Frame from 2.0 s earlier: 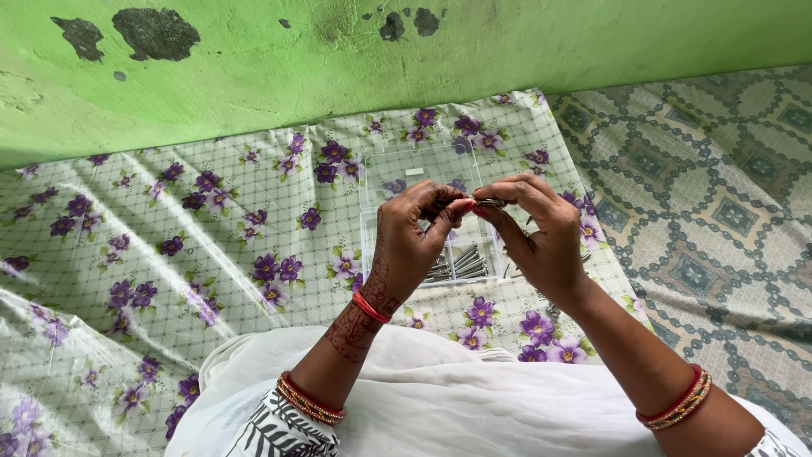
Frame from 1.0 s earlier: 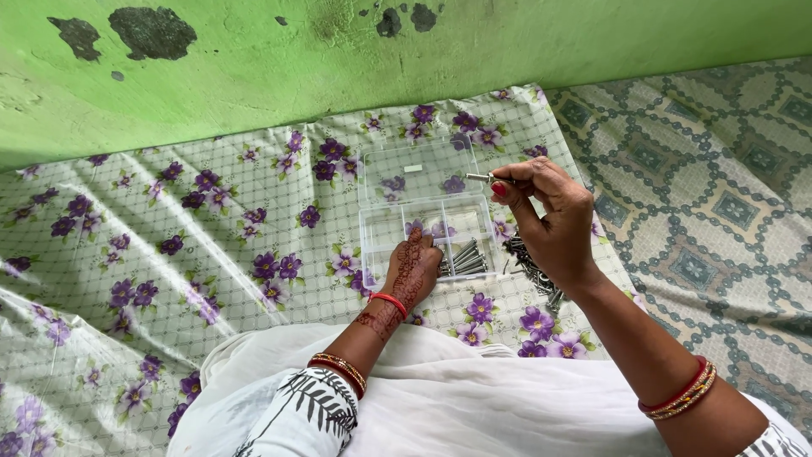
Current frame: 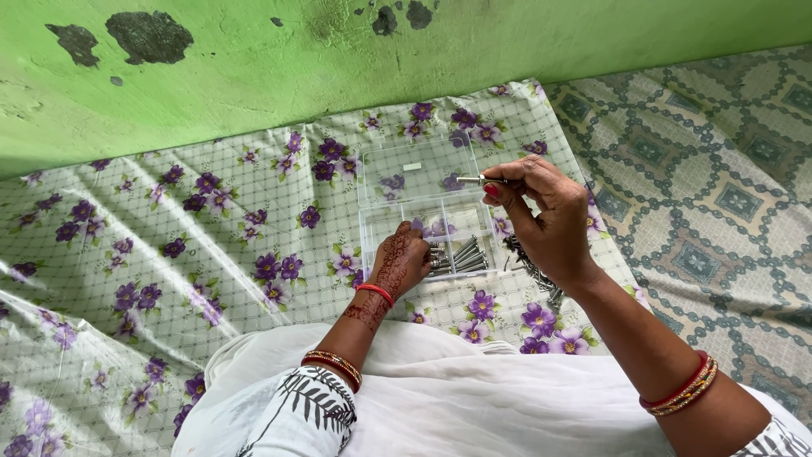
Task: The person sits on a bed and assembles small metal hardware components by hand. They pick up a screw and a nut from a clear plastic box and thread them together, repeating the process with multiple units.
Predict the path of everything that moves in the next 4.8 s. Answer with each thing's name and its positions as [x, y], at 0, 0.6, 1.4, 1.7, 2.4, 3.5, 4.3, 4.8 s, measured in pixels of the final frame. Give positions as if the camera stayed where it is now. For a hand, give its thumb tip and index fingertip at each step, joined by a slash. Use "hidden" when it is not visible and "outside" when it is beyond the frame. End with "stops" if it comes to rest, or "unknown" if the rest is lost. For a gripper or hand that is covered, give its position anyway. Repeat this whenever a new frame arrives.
long silver screw: [481, 180] [479, 179] [479, 182] [476, 184] [462, 199] [472, 197] [473, 199] [470, 191]
left hand: [427, 261]/[420, 257] [426, 263]/[426, 257] [407, 256]/[402, 258] [422, 240]/[415, 253] [467, 225]/[462, 199] [459, 207]/[456, 195] [463, 211]/[459, 202] [457, 198]/[455, 188]
right hand: [495, 186]/[487, 177] [492, 185]/[486, 175] [492, 186]/[486, 177] [488, 189]/[483, 178] [475, 200]/[470, 188] [474, 205]/[476, 186] [479, 195]/[479, 196] [480, 192]/[473, 190]

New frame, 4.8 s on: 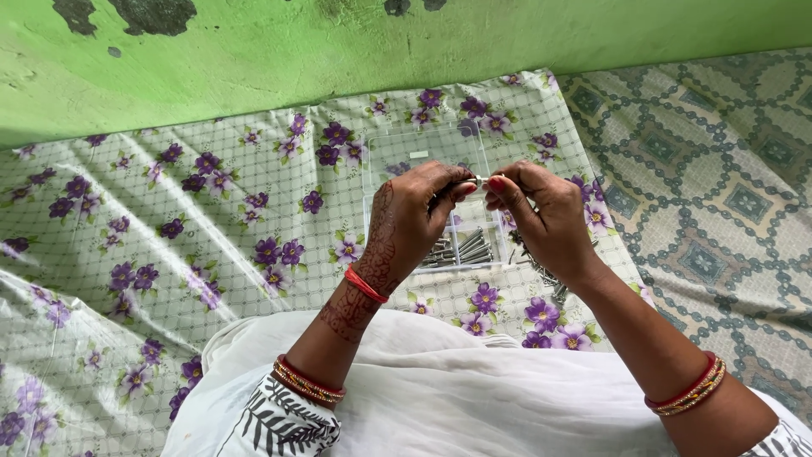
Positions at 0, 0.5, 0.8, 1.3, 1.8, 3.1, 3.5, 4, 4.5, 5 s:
long silver screw: [483, 182] [486, 179] [486, 179] [483, 181] [486, 180] [486, 178] [484, 175] [489, 174] [489, 176] [511, 138]
small metal nut: [476, 180] [474, 178] [474, 177] [471, 179] [473, 179] [472, 177] [471, 174] [475, 173] [476, 174] [496, 131]
left hand: [470, 189]/[467, 178] [467, 187]/[466, 177] [469, 186]/[468, 177] [463, 183]/[466, 174] [465, 183]/[465, 173] [465, 183]/[466, 175] [460, 178]/[464, 167] [462, 179]/[466, 169] [456, 176]/[469, 163] [476, 140]/[485, 121]
right hand: [493, 183]/[486, 181] [495, 190]/[494, 169] [498, 181]/[489, 174] [492, 196]/[495, 170] [493, 193]/[492, 173] [494, 192]/[493, 173] [498, 192]/[497, 168] [501, 183]/[496, 167] [498, 189]/[497, 165] [509, 150]/[517, 131]

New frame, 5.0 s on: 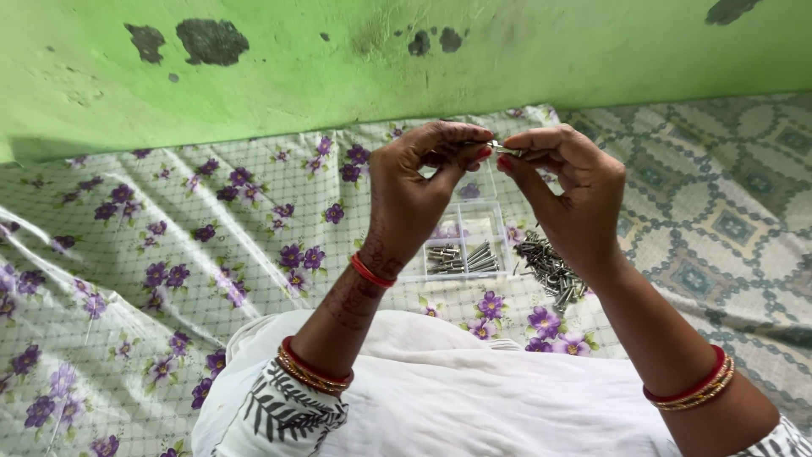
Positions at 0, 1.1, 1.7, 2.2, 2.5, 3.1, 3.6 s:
long silver screw: [507, 150] [507, 153] [516, 161] [488, 161] [497, 162] [502, 161] [495, 175]
small metal nut: [492, 143] [495, 152] [497, 158] [476, 160] [487, 164] [487, 160] [478, 174]
left hand: [474, 152]/[482, 133] [480, 160]/[485, 139] [471, 168]/[483, 147] [458, 167]/[465, 152] [472, 172]/[475, 153] [478, 172]/[477, 152] [475, 173]/[460, 174]
right hand: [506, 161]/[513, 143] [508, 154]/[509, 140] [505, 154]/[505, 142] [490, 174]/[492, 154] [503, 159]/[499, 147] [502, 158]/[502, 146] [486, 181]/[480, 164]

